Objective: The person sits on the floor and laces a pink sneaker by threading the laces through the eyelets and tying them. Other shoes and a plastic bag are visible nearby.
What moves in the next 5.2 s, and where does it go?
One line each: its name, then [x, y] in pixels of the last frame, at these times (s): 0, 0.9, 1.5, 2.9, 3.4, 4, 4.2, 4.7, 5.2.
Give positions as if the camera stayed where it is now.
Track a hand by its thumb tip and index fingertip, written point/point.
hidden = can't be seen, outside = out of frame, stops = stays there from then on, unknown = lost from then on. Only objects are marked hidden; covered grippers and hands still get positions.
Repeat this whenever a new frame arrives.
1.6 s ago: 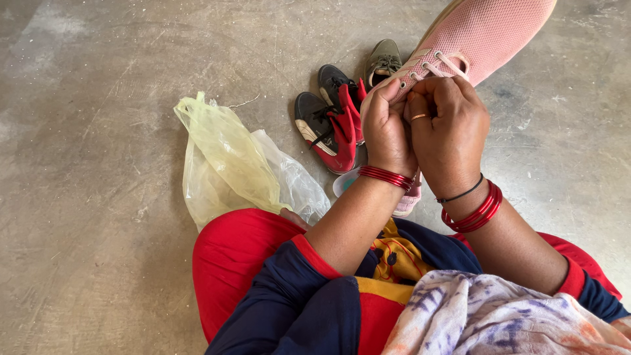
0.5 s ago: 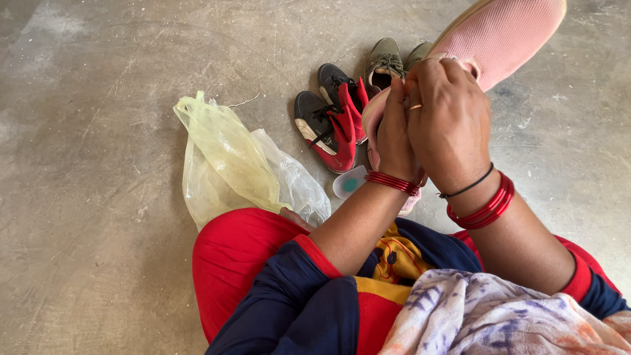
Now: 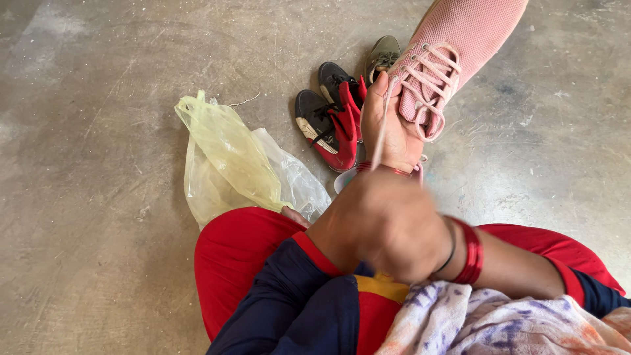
pink mesh sneaker: [451, 53] [443, 50] [442, 48] [426, 46] [428, 42] [426, 38] [431, 30] [418, 34] [417, 35]
pale pink shoelace: [422, 84] [415, 80] [412, 84] [411, 70] [419, 70] [419, 69] [431, 55] [414, 62] [409, 68]
left hand: [377, 74]/[416, 57] [380, 75]/[407, 54] [384, 74]/[411, 67] [408, 89]/[412, 56] [407, 83]/[420, 61] [388, 79]/[406, 53] [421, 87]/[424, 53] [384, 76]/[405, 42] [392, 85]/[404, 46]
right hand: [352, 221]/[349, 206] [329, 216]/[336, 205] [437, 78]/[443, 87] [431, 109]/[441, 71] [451, 98]/[453, 78] [457, 98]/[459, 76] [457, 88]/[463, 71] [442, 100]/[444, 72] [487, 58]/[491, 46]

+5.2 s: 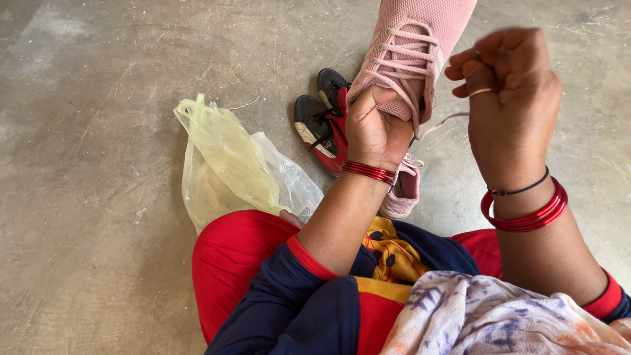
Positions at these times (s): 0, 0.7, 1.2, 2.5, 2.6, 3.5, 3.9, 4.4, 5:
pink mesh sneaker: [412, 43] [407, 45] [412, 43] [418, 45] [420, 44] [426, 49] [427, 50] [421, 50] [422, 52]
pale pink shoelace: [404, 75] [397, 75] [402, 73] [408, 72] [409, 71] [413, 77] [417, 81] [408, 77] [416, 79]
left hand: [388, 91]/[399, 53] [387, 92]/[394, 55] [394, 92]/[397, 55] [405, 85]/[405, 68] [406, 88]/[407, 69] [409, 95]/[410, 70] [410, 96]/[412, 65] [404, 91]/[405, 69] [408, 84]/[403, 62]
right hand: [479, 66]/[482, 54] [450, 90]/[447, 89] [444, 93]/[441, 96] [426, 98]/[441, 93] [423, 104]/[437, 92] [459, 60]/[474, 65] [511, 54]/[529, 41] [426, 124]/[431, 114] [474, 96]/[474, 79]

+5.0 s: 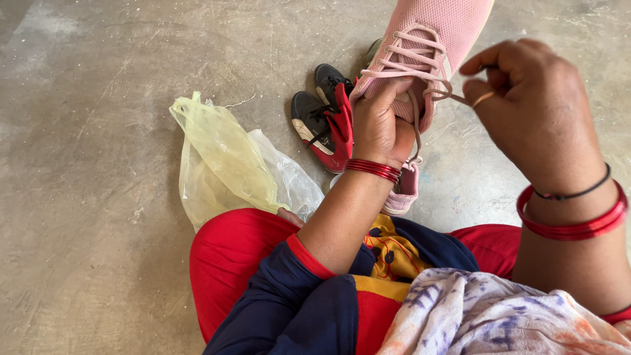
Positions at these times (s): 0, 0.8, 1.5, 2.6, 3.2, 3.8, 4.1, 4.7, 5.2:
pink mesh sneaker: [422, 45] [434, 48] [446, 53] [448, 52] [460, 51] stops
pale pink shoelace: [416, 73] [425, 79] [434, 70] [434, 75] [432, 75] [422, 78] [420, 83] [426, 69] [431, 66]
left hand: [407, 78]/[403, 56] [410, 89]/[409, 66] [416, 80]/[419, 67] [379, 73]/[427, 60] [379, 77]/[428, 67] [389, 81]/[422, 77] [394, 83]/[429, 75] [386, 77]/[424, 77] [386, 81]/[422, 81]
right hand: [475, 89]/[475, 72] [560, 49]/[548, 45] [533, 10]/[503, 42] [465, 44]/[467, 41] [443, 87]/[442, 77] [425, 89]/[435, 89] [421, 93]/[434, 79] [418, 95]/[432, 95] [418, 93]/[435, 95]

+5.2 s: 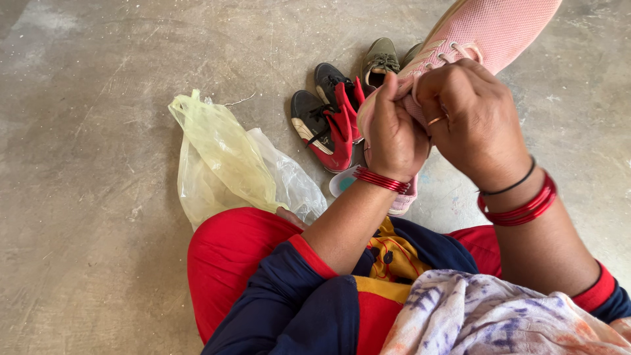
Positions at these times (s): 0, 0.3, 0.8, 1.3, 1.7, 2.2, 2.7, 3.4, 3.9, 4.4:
pink mesh sneaker: [462, 53] [459, 52] [457, 48] [457, 47] [452, 44] [448, 43] [449, 48] [455, 46] [457, 48] [465, 49]
left hand: [386, 81]/[422, 82] [390, 80]/[435, 75] [392, 86]/[424, 73] [384, 80]/[427, 73] [388, 86]/[421, 69] [386, 84]/[419, 73] [392, 85]/[423, 89] [387, 84]/[421, 70] [388, 86]/[423, 71] [384, 81]/[424, 75]
right hand: [419, 94]/[436, 96] [426, 96]/[447, 96] [423, 95]/[438, 101] [417, 91]/[439, 92] [418, 96]/[444, 81] [415, 96]/[440, 93] [416, 105]/[428, 102] [417, 96]/[442, 109] [415, 96]/[439, 112] [416, 95]/[436, 112]

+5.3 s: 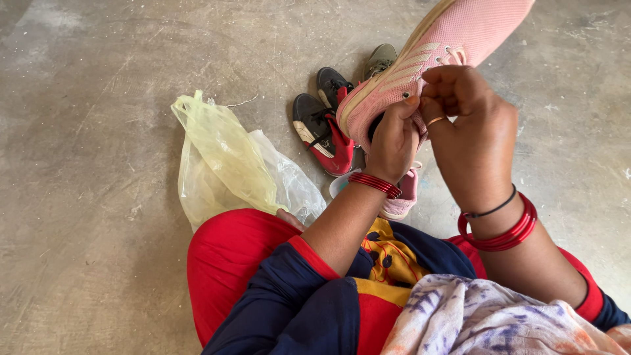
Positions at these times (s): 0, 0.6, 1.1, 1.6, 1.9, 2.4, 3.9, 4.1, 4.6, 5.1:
pink mesh sneaker: [436, 57] [431, 58] [434, 60] [429, 62] [431, 71] [441, 69] [448, 63] [440, 60] [425, 52] [420, 50]
pale pink shoelace: [426, 99] [430, 78] [412, 101] [424, 95] [432, 91] [429, 90] [418, 89] [416, 89] [407, 83] [404, 83]
left hand: [418, 116]/[421, 104] [400, 103]/[427, 95] [421, 130]/[430, 115] [423, 131]/[429, 111] [391, 93]/[421, 84] [381, 83]/[411, 74] [370, 82]/[418, 68] [369, 76]/[408, 65] [361, 78]/[399, 50] [354, 78]/[395, 49]
right hand: [429, 97]/[432, 78] [439, 103]/[458, 85] [418, 104]/[416, 87] [422, 104]/[416, 97] [462, 39]/[454, 50] [568, 43]/[545, 51] [442, 91]/[439, 86] [453, 91]/[459, 91] [419, 150]/[434, 154] [425, 125]/[437, 129]

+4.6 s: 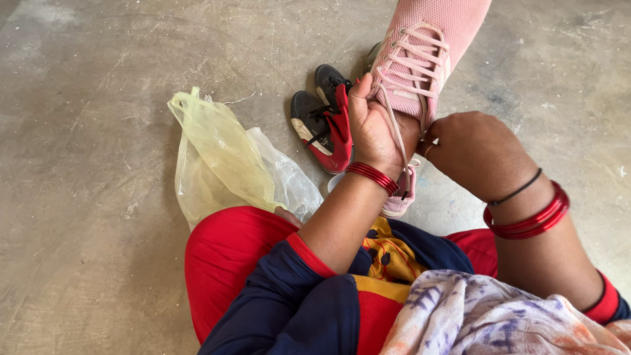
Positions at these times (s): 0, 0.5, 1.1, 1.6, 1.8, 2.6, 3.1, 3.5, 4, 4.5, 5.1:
pink mesh sneaker: [426, 47] [421, 45] [435, 54] [430, 48] [417, 45] [419, 48] [427, 54] [427, 59] [419, 66] [409, 71] [415, 49]
pale pink shoelace: [408, 79] [405, 79] [412, 86] [419, 64] [409, 60] [405, 82] [412, 85] [414, 87] [414, 88] [414, 89] [407, 79]
left hand: [362, 73]/[400, 46] [355, 73]/[396, 45] [371, 80]/[406, 63] [365, 73]/[417, 66] [366, 77]/[403, 68] [370, 72]/[400, 55] [382, 73]/[413, 61] [388, 71]/[418, 63] [389, 67]/[429, 66] [388, 69]/[420, 60] [364, 64]/[404, 48]
right hand: [420, 147]/[435, 151] [426, 121]/[438, 125] [462, 68]/[462, 59] [371, 114]/[376, 109] [410, 89]/[408, 88] [431, 75]/[425, 65] [435, 89]/[427, 79] [438, 98]/[432, 91] [441, 105]/[429, 105] [439, 105]/[437, 105] [437, 105]/[440, 97]

